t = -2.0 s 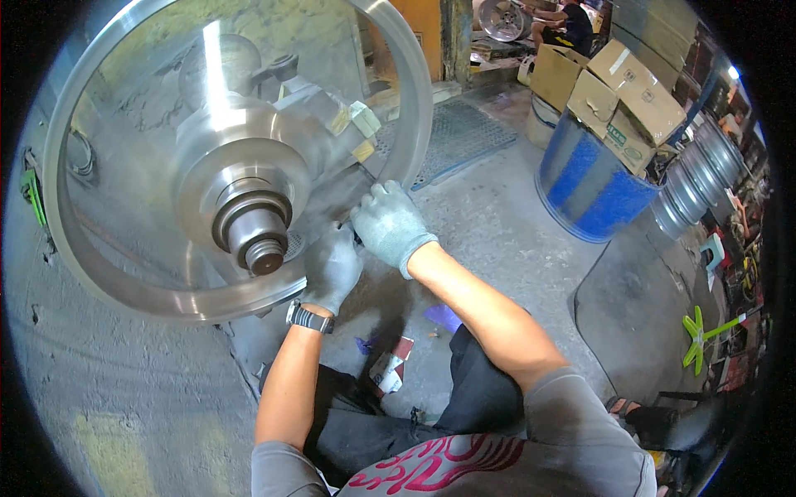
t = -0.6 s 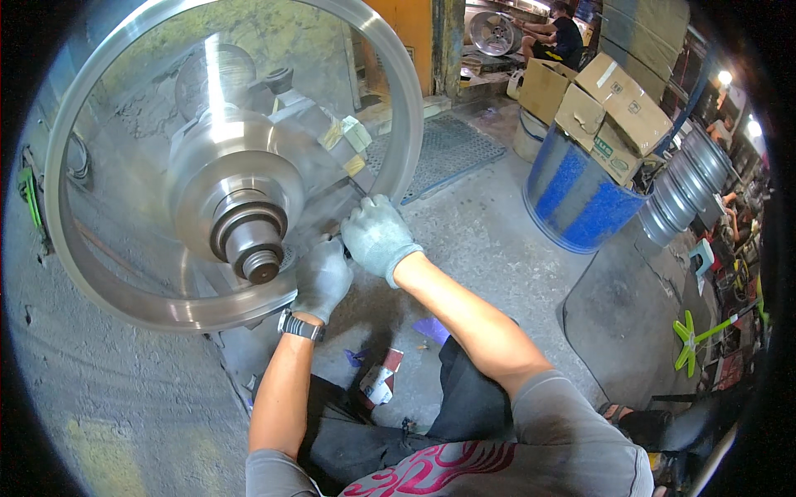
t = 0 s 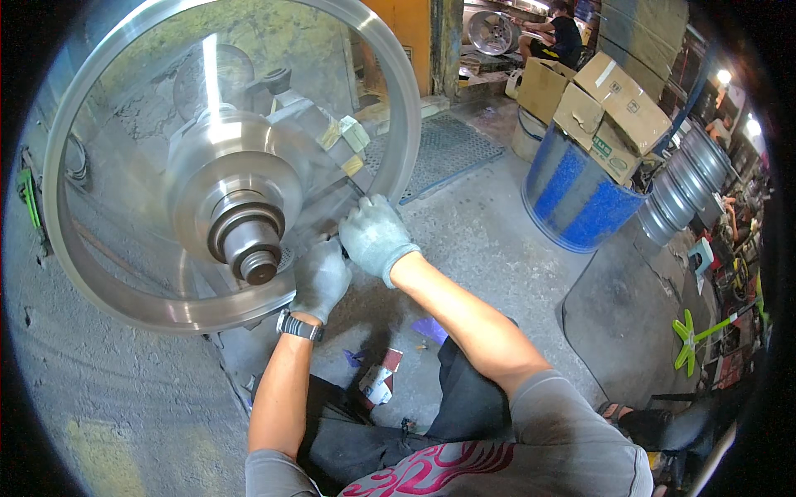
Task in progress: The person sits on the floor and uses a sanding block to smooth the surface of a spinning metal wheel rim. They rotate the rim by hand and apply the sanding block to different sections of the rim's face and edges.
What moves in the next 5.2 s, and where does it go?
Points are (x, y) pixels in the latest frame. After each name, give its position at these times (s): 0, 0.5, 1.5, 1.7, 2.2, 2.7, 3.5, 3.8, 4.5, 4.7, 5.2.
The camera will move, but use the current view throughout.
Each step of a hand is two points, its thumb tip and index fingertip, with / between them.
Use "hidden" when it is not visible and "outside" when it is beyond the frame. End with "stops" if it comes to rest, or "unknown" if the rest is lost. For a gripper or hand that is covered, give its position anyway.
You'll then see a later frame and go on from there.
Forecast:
reddish sanding block: (343, 248) (343, 249) (343, 248) (343, 249) (343, 250) (343, 250) (350, 249) (351, 249) (354, 248) (356, 241) (360, 239)
right hand: (349, 236)/(355, 233) (350, 235)/(354, 233) (349, 234)/(356, 233) (347, 234)/(355, 232) (349, 235)/(355, 234) (348, 237)/(354, 235) (355, 238)/(357, 237) (359, 238)/(357, 234) (355, 232)/(362, 230) (357, 228)/(361, 225) (366, 224)/(371, 221)

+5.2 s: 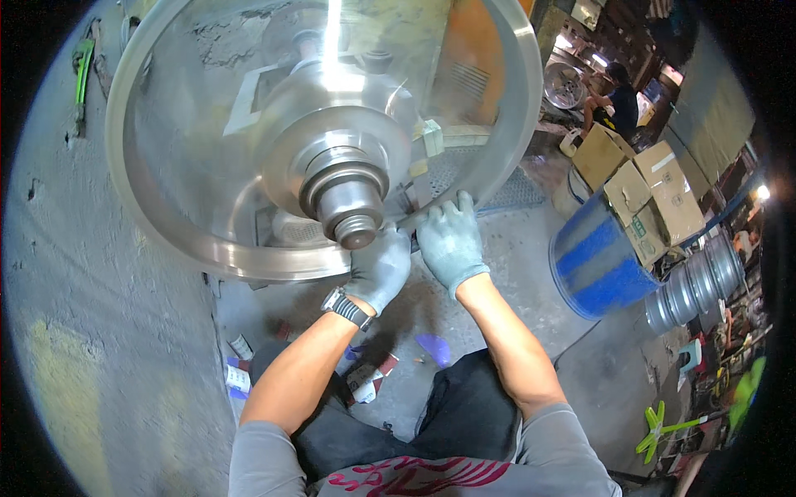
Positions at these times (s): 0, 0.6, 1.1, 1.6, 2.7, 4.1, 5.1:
left hand: (402, 240)/(400, 239) (400, 246)/(399, 249) (404, 239)/(402, 244) (403, 241)/(401, 244) (397, 245)/(394, 250) (386, 247)/(389, 247) (390, 245)/(393, 243)
right hand: (426, 228)/(430, 227) (423, 228)/(429, 229) (428, 230)/(431, 227) (426, 235)/(429, 232) (420, 241)/(420, 237) (413, 240)/(414, 237) (416, 233)/(419, 233)

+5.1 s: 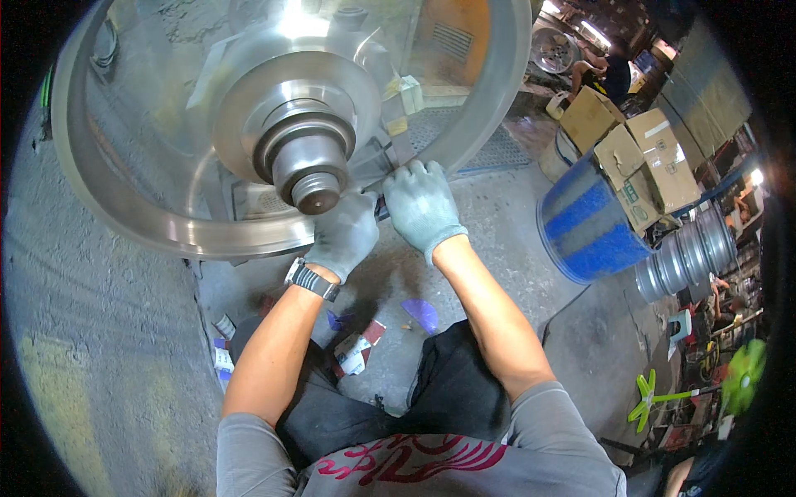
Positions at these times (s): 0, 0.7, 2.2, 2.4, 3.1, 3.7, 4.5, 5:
left hand: (367, 209)/(370, 206) (369, 211)/(370, 207) (370, 218)/(372, 200) (356, 203)/(356, 191) (349, 200)/(348, 191) (357, 205)/(354, 192) (325, 206)/(320, 197) (342, 212)/(336, 201)
right hand: (395, 195)/(398, 195) (394, 192)/(400, 190) (377, 190)/(382, 190) (364, 186)/(371, 183) (363, 185)/(369, 181) (366, 191)/(372, 186) (353, 209)/(359, 205) (355, 212)/(362, 202)

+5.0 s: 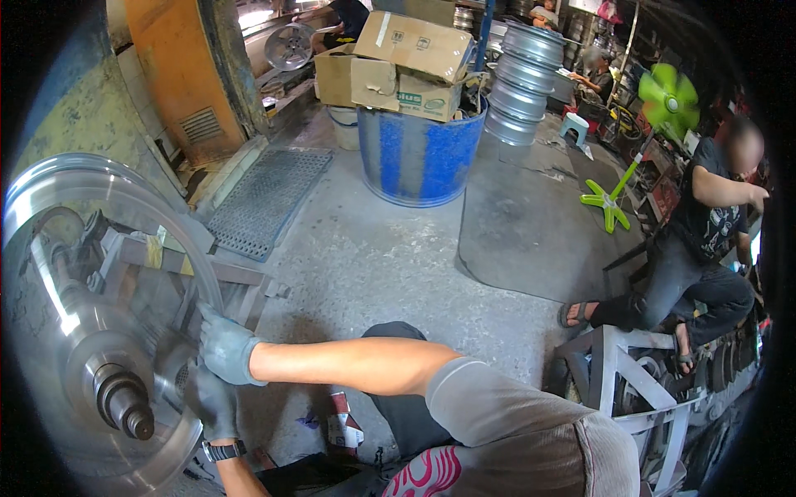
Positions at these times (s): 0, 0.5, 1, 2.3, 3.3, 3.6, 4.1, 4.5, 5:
left hand: (216, 363)/(207, 359) (217, 365)/(203, 356) (222, 368)/(206, 358) (221, 374)/(203, 359) (216, 357)/(212, 352) (215, 352)/(211, 347) (215, 347)/(211, 340) (212, 363)/(202, 351) (233, 381)/(236, 375)
right hand: (216, 360)/(216, 347) (218, 362)/(216, 347) (218, 363)/(217, 349) (218, 364)/(216, 348) (209, 346)/(211, 337) (208, 338)/(212, 331) (206, 335)/(210, 328) (208, 348)/(210, 344) (221, 341)/(220, 315)

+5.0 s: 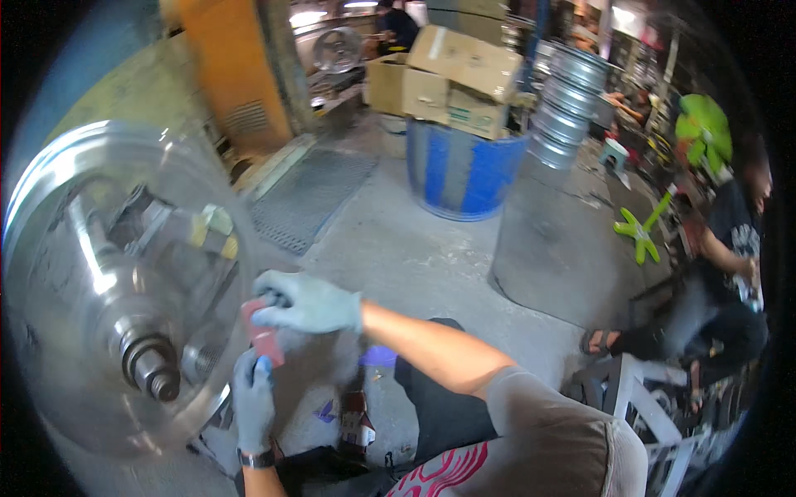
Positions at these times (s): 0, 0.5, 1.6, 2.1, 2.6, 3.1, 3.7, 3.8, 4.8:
reddish sanding block: (262, 332) (294, 292) (260, 336) hidden hidden hidden hidden hidden hidden
left hand: (263, 360)/(267, 355) (309, 351)/(312, 343) (252, 351)/(251, 342) (230, 360)/(218, 344) (249, 346)/(238, 328) (250, 322)/(240, 307) (244, 312)/(229, 296) (243, 313)/(228, 297) (247, 309)/(233, 294)
right hand: (262, 319)/(263, 295) (292, 288)/(286, 293) (267, 341)/(265, 334) (244, 341)/(247, 337) (238, 328)/(218, 313) (253, 335)/(254, 322) (248, 318)/(252, 310) (248, 320)/(252, 313) (251, 302)/(254, 294)

